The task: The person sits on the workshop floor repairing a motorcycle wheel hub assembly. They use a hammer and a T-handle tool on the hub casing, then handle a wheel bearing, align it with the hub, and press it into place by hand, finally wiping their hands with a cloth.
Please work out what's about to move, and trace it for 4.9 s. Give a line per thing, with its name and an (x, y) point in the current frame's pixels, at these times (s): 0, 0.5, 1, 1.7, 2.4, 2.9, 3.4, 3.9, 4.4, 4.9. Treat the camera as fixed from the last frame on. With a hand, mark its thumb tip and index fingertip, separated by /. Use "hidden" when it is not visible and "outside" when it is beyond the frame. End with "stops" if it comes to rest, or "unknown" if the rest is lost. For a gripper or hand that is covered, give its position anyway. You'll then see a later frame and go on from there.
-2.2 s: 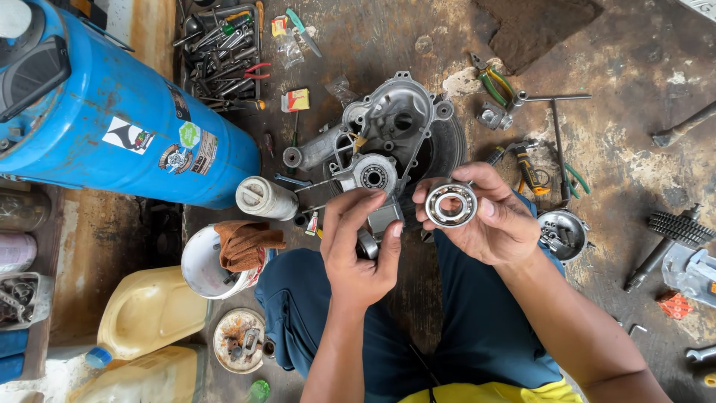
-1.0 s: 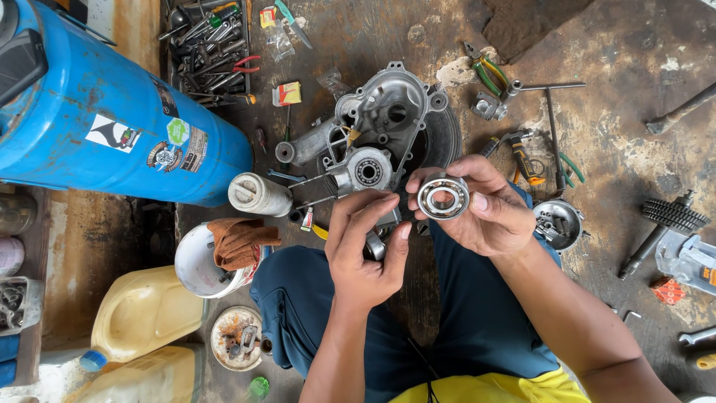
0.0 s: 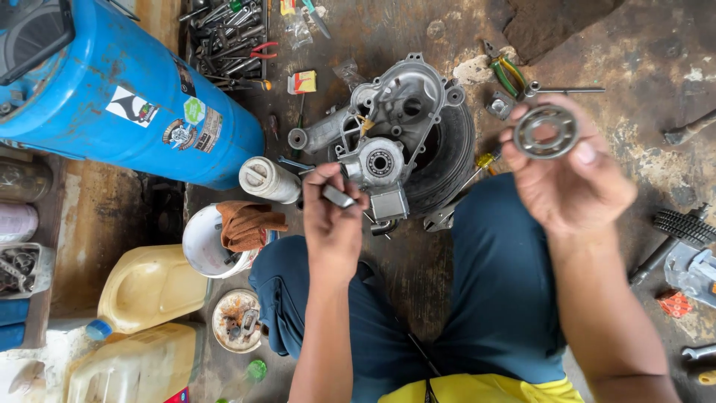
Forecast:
steel ball bearing: (546, 132) (671, 153) (556, 143) (262, 181) (177, 182) (188, 185) (211, 171) (344, 99) (412, 96) (456, 55)
steel ball bearing: (338, 197) (437, 195) (424, 196) (230, 252) hidden hidden hidden hidden hidden hidden
left hand: (361, 210)/(335, 168) (449, 186)/(445, 177) (418, 186)/(422, 168) (186, 247)/(231, 217) (184, 230)/(193, 242) (221, 228)/(223, 228) (210, 229)/(211, 228) (227, 146)/(221, 131) (330, 134)/(324, 120) (355, 150)/(341, 139)
right hand: (573, 149)/(539, 99) (707, 187)/(681, 117) (589, 162)/(566, 110) (287, 186)/(249, 154) (187, 176)/(167, 167) (194, 181)/(180, 172) (221, 166)/(202, 155) (361, 116)/(340, 78) (431, 104)/(419, 77) (471, 68)/(457, 38)

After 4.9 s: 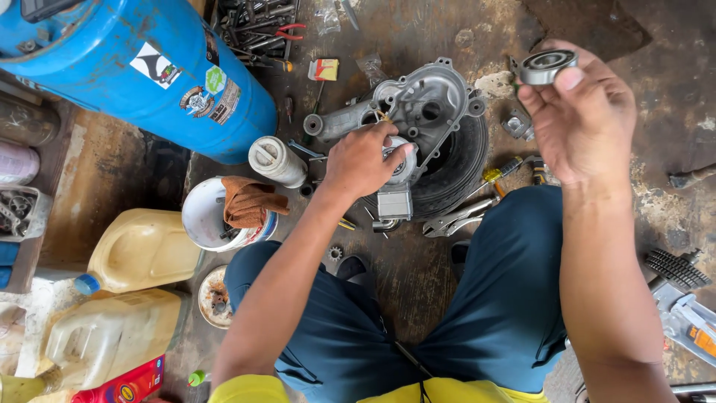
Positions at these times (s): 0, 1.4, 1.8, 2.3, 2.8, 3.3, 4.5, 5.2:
steel ball bearing: (548, 65) (514, 58) (491, 113) (505, 168) (519, 117) (483, 93) (457, 48) (513, 62)
grey metal hub casing: (405, 128) (405, 128) (398, 144) (405, 138) (404, 142) (402, 140) (401, 135) (423, 134)
left hand: (405, 147)/(391, 135) (347, 188)/(354, 203) (350, 191)/(364, 195) (368, 172)/(360, 189) (378, 173)/(372, 188) (377, 172)/(373, 184) (363, 181)/(375, 179) (379, 150)/(382, 160)
right hand: (566, 78)/(549, 49) (515, 72)/(527, 44) (494, 125)/(503, 100) (503, 176)/(514, 154) (518, 123)/(543, 100) (484, 101)/(514, 67) (457, 47)/(476, 36) (520, 64)/(552, 43)

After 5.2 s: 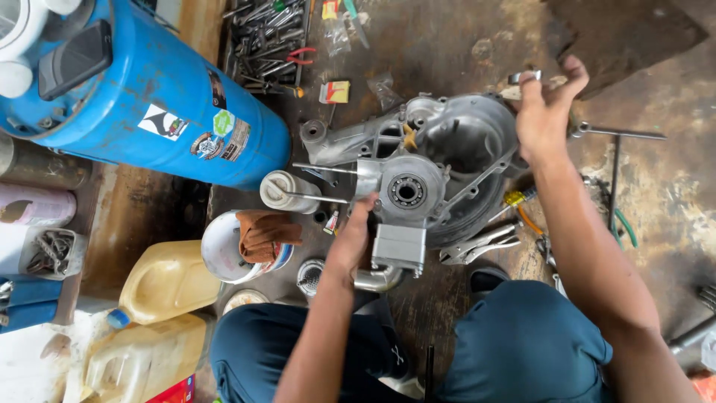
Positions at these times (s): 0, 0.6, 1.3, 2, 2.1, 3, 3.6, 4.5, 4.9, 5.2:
steel ball bearing: (524, 77) (514, 124) (510, 122) (562, 152) (566, 144) (586, 120) (531, 120) (526, 114) (504, 100) (496, 104)
grey metal hub casing: (425, 162) (425, 200) (438, 176) (447, 168) (446, 162) (449, 152) (432, 185) (429, 190) (421, 181) (415, 174)
left hand: (372, 196)/(382, 195) (370, 174)/(384, 196) (353, 171)/(390, 176) (376, 173)/(356, 148) (376, 172)/(359, 148) (369, 160)/(366, 146) (357, 179)/(372, 180) (383, 201)/(387, 188) (381, 185)/(376, 191) (379, 184)/(362, 189)
right hand: (531, 79)/(568, 54) (503, 120)/(541, 107) (494, 122)/(537, 98) (561, 153)/(602, 145) (567, 150)/(605, 145) (581, 123)/(626, 119) (533, 111)/(575, 109) (518, 116)/(565, 101) (494, 105)/(538, 85) (489, 114)/(538, 82)

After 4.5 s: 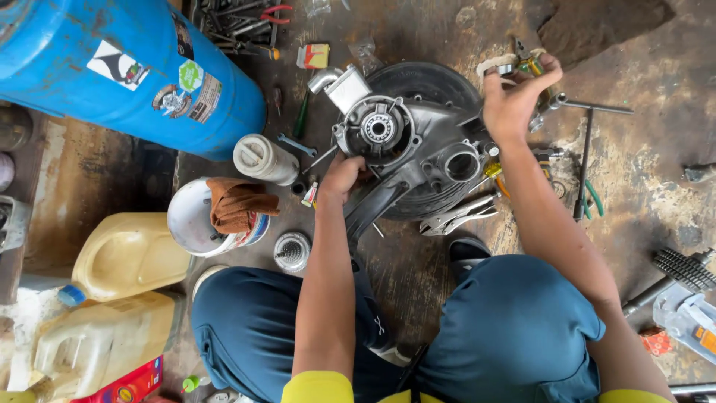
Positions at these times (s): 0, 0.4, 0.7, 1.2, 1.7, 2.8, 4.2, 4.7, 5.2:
steel ball bearing: (500, 69) (479, 54) (472, 54) (481, 137) (466, 141) (458, 139) (468, 149) stops
grey metal hub casing: (405, 151) (396, 143) (391, 136) (399, 133) stops
left hand: (358, 165)/(362, 153) (355, 147)/(351, 155) (354, 145)/(336, 153) (426, 130)/(463, 117) (405, 128)/(453, 118) (403, 128)/(447, 122) (452, 155)/(455, 136) (457, 161)/(463, 136) (448, 158)/(458, 139)
right hand: (493, 72)/(538, 54) (469, 61)/(513, 37) (465, 67)/(514, 28) (474, 157)/(550, 101) (455, 158)/(509, 111) (450, 158)/(506, 100) (458, 158)/(532, 134) (456, 164)/(489, 143) (457, 161)/(475, 141)

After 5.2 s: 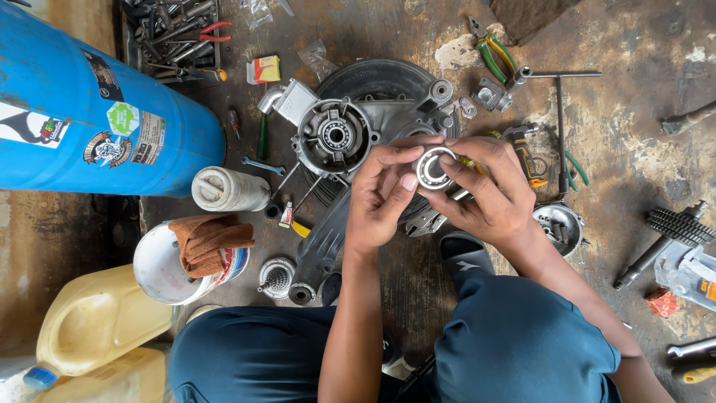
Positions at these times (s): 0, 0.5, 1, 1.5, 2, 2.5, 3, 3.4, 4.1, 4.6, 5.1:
steel ball bearing: (436, 168) (434, 167) (426, 175) (424, 179) (421, 176) (415, 167) (418, 177) (422, 184) (411, 159) (408, 165) (409, 170)
left hand: (415, 178)/(422, 155) (413, 177)/(420, 136) (405, 175)/(425, 141) (404, 169)/(433, 148) (401, 168)/(426, 140) (392, 168)/(412, 133) (391, 165)/(419, 143) (393, 158)/(428, 165) (388, 165)/(403, 133) (386, 163)/(407, 132) (383, 160)/(410, 136)
right hand: (425, 180)/(440, 157) (426, 175)/(439, 169) (415, 185)/(427, 158) (413, 191)/(416, 175) (417, 188)/(427, 160) (424, 184)/(429, 167) (413, 192)/(415, 166) (415, 195)/(413, 188) (424, 208)/(421, 161) (416, 190)/(406, 155) (419, 188)/(406, 162)

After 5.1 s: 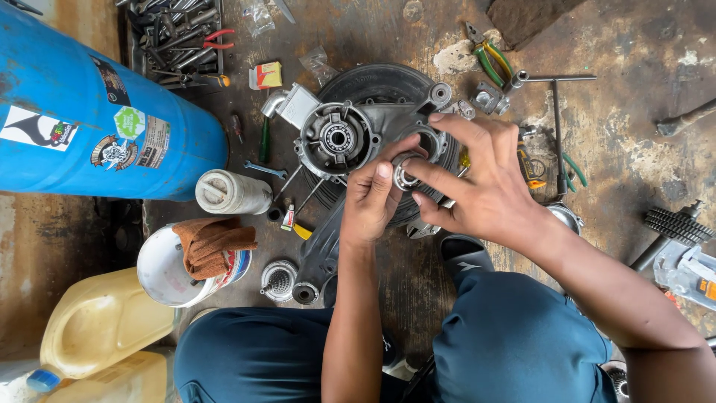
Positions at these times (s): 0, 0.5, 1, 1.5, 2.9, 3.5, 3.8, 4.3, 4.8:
steel ball bearing: (408, 170) (409, 169) (405, 164) (399, 153) (405, 156) (405, 164) stops
left hand: (384, 161)/(409, 137) (384, 159)/(411, 134) (383, 159)/(404, 130) (377, 162)/(387, 130) (384, 161)/(393, 133) (384, 159)/(407, 136) stops
right hand: (419, 187)/(405, 162) (418, 193)/(403, 166) (427, 191)/(412, 152) (427, 215)/(404, 157) (435, 195)/(407, 173) (445, 183)/(412, 152) (447, 190)/(418, 154) (435, 194)/(410, 155) (440, 192)/(418, 152)

